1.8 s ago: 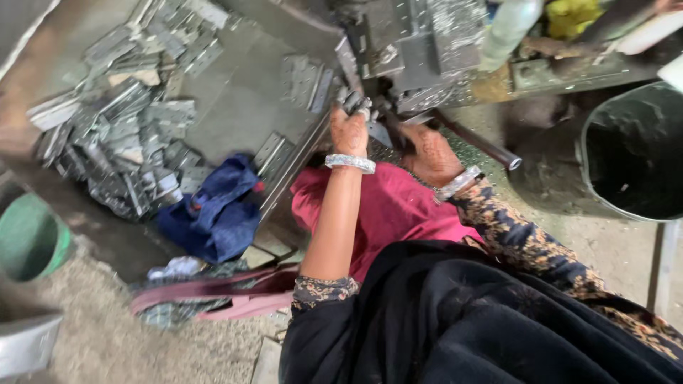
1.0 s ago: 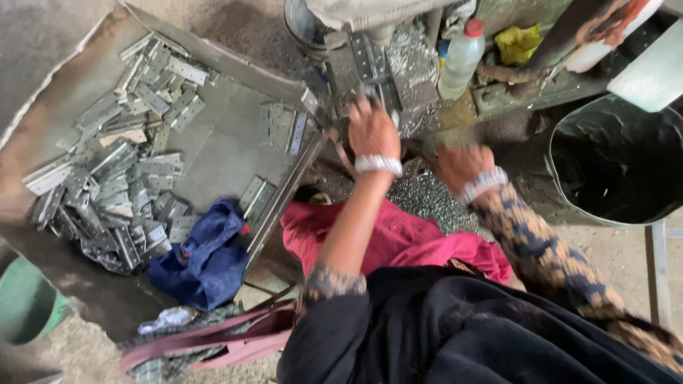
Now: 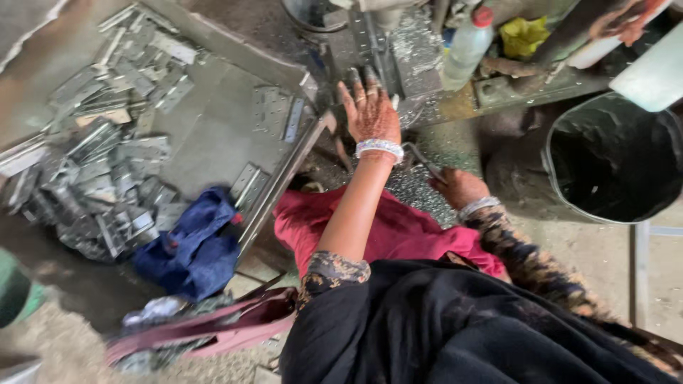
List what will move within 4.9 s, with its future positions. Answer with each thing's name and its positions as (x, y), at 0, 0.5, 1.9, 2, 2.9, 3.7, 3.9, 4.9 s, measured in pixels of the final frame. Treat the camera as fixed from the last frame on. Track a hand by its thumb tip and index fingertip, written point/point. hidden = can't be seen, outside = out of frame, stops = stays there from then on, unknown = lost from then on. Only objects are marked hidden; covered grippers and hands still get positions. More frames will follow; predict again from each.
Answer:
metal drill press lever: (428, 165) (429, 163) (424, 146) (422, 145) (430, 166) (431, 164) (431, 158) (426, 146)
steel hinge: (249, 186) (249, 186) (249, 186) (249, 186) (249, 186) (249, 186) (249, 186) (248, 146)
left hand: (394, 97)/(376, 85) (383, 95)/(378, 80) (385, 118)/(386, 106) (378, 112)/(377, 97) (394, 93)/(375, 78) (383, 79)/(373, 61) (380, 82)/(375, 63) (256, 147)/(251, 140)
right hand: (425, 178)/(442, 178) (428, 176)/(445, 176) (440, 155)/(440, 132) (438, 157)/(440, 136) (427, 182)/(444, 182) (430, 175)/(447, 173) (433, 175)/(451, 173) (424, 163)/(444, 152)

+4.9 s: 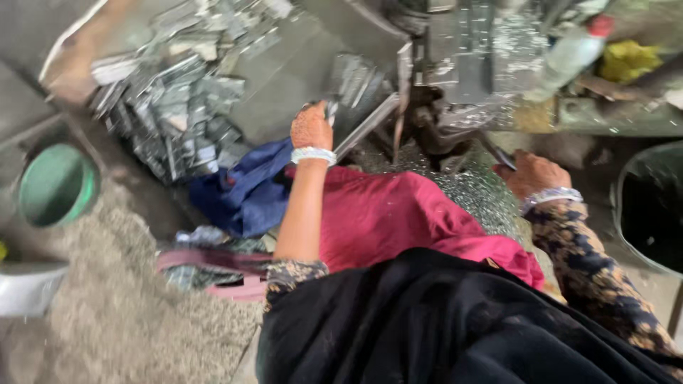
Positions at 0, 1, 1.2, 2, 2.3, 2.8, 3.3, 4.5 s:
metal drill press lever: (497, 153) (492, 155) (492, 154) (490, 150) (488, 173) (490, 167) (493, 158) (496, 143)
steel hinge: (326, 111) (474, 81) (473, 62) (466, 57) (463, 54) (465, 46) (466, 29) hidden
left hand: (327, 116)/(325, 108) (475, 104)/(485, 92) (471, 81)/(484, 66) (484, 89)/(461, 74) (477, 85)/(460, 70) (467, 81)/(463, 72) (467, 68)/(462, 61) (479, 95)/(463, 84)
right hand: (492, 169)/(514, 164) (486, 172)/(507, 167) (487, 169)/(507, 167) (488, 165)/(509, 161) (485, 187)/(502, 187) (490, 181)/(510, 184) (495, 178)/(514, 184) (493, 156)/(525, 142)

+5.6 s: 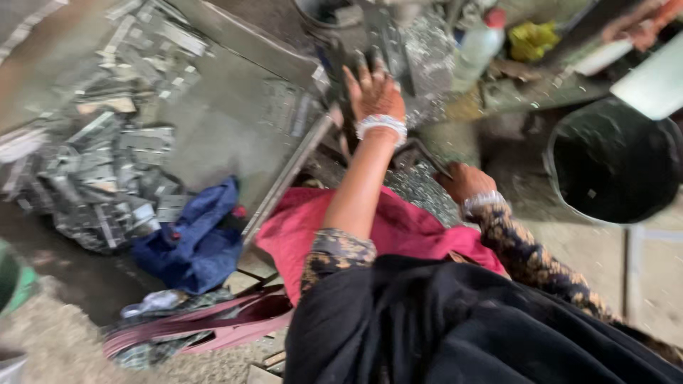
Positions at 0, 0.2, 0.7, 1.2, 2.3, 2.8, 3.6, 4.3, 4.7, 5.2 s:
metal drill press lever: (434, 163) (432, 154) (437, 168) (429, 133) (428, 150) (427, 157) (431, 155) (433, 157) (431, 135) (428, 148)
steel hinge: (277, 106) (277, 106) (277, 106) (277, 95) (388, 81) (372, 64) (369, 49) (367, 39) hidden hidden
left hand: (396, 85)/(386, 73) (390, 85)/(384, 71) (401, 73)/(392, 63) (276, 106)/(252, 98) (396, 101)/(395, 71) (401, 90)/(383, 75) (387, 73)/(379, 59) (390, 74)/(379, 64) (409, 74)/(407, 60) (403, 95)/(383, 86)
right hand: (433, 173)/(450, 174) (437, 168)/(449, 173) (437, 176)/(451, 168) (441, 123)/(458, 96) (427, 166)/(444, 152) (429, 177)/(448, 174) (433, 169)/(448, 169) (430, 169)/(454, 146) (436, 116)/(454, 95) (424, 159)/(450, 147)

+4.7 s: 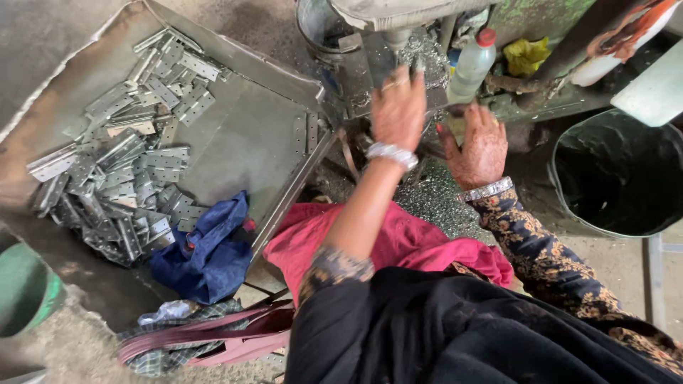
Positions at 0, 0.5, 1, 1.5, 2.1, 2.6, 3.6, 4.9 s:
metal drill press lever: (435, 147) (434, 161) (437, 171) (441, 181) (440, 178) (431, 151) (431, 156) (439, 168)
steel hinge: (305, 133) (305, 133) (305, 133) (305, 133) (305, 133) (294, 128) (377, 86) (372, 66)
left hand: (413, 91)/(410, 79) (408, 111)/(389, 104) (403, 101)/(389, 91) (395, 98)/(390, 89) (380, 103)/(374, 92) (299, 136)/(288, 128) (399, 110)/(392, 105) (392, 93)/(387, 87)
right hand: (438, 129)/(455, 108) (431, 172)/(457, 160) (441, 184)/(463, 177) (437, 193)/(458, 185) (438, 193)/(455, 176) (438, 138)/(453, 117) (432, 167)/(453, 151) (442, 181)/(460, 172)

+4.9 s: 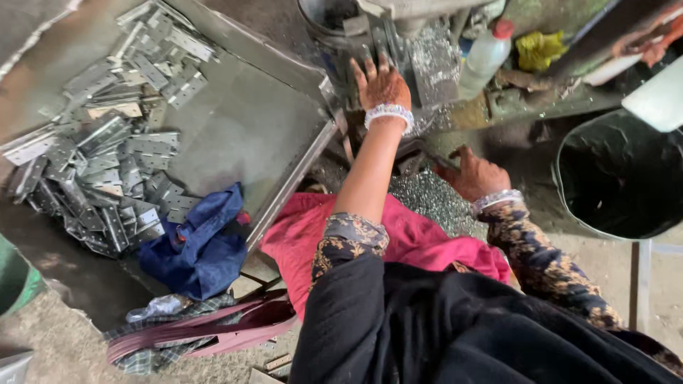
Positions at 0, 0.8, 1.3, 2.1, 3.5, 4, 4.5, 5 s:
metal drill press lever: (441, 161) (446, 147) (436, 147) (439, 165) (428, 155) (428, 151) (294, 201) (294, 201)
blue cloth: (195, 245) (195, 245) (195, 245) (195, 245) (195, 245) (192, 260) (188, 267) (150, 264)
left hand: (397, 80)/(391, 73) (421, 79)/(416, 78) (405, 96)/(397, 93) (397, 98)/(393, 81) (291, 151)/(283, 145) (213, 213)/(184, 218) (191, 250)/(171, 248) (183, 251)/(180, 248)
right hand: (444, 174)/(462, 166) (448, 132)/(468, 108) (439, 151)/(465, 130) (434, 171)/(459, 164) (462, 160)/(479, 149) (471, 165)/(488, 151) (318, 212)/(314, 191) (271, 241)/(270, 220)

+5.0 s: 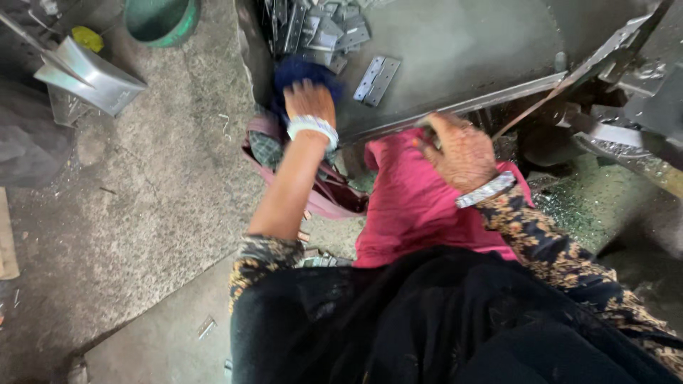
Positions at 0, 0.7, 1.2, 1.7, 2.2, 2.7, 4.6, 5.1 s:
metal drill press lever: (656, 147) (656, 147) (656, 147) (656, 147) (656, 147) (656, 147) (656, 147) outside
blue cloth: (304, 85) (301, 41) (245, 77) (259, 94) (279, 96) (261, 114) stops
steel hinge: (376, 81) (376, 81) (376, 81) (376, 81) (376, 81) (376, 81) (402, 53) hidden
bunch of steel hinges: hidden hidden hidden hidden hidden hidden (437, 36) (458, 49)
left hand: (321, 96)/(318, 92) (241, 62)/(239, 22) (276, 89)/(267, 60) (338, 161)/(337, 157) (245, 94)/(236, 68) (215, 163)/(217, 154) (439, 60)/(423, 36) outside
right hand: (412, 145)/(424, 126) (358, 129)/(374, 77) (375, 138)/(385, 95) (350, 129)/(336, 105) (327, 145)/(311, 129) (324, 179)/(315, 150) unknown

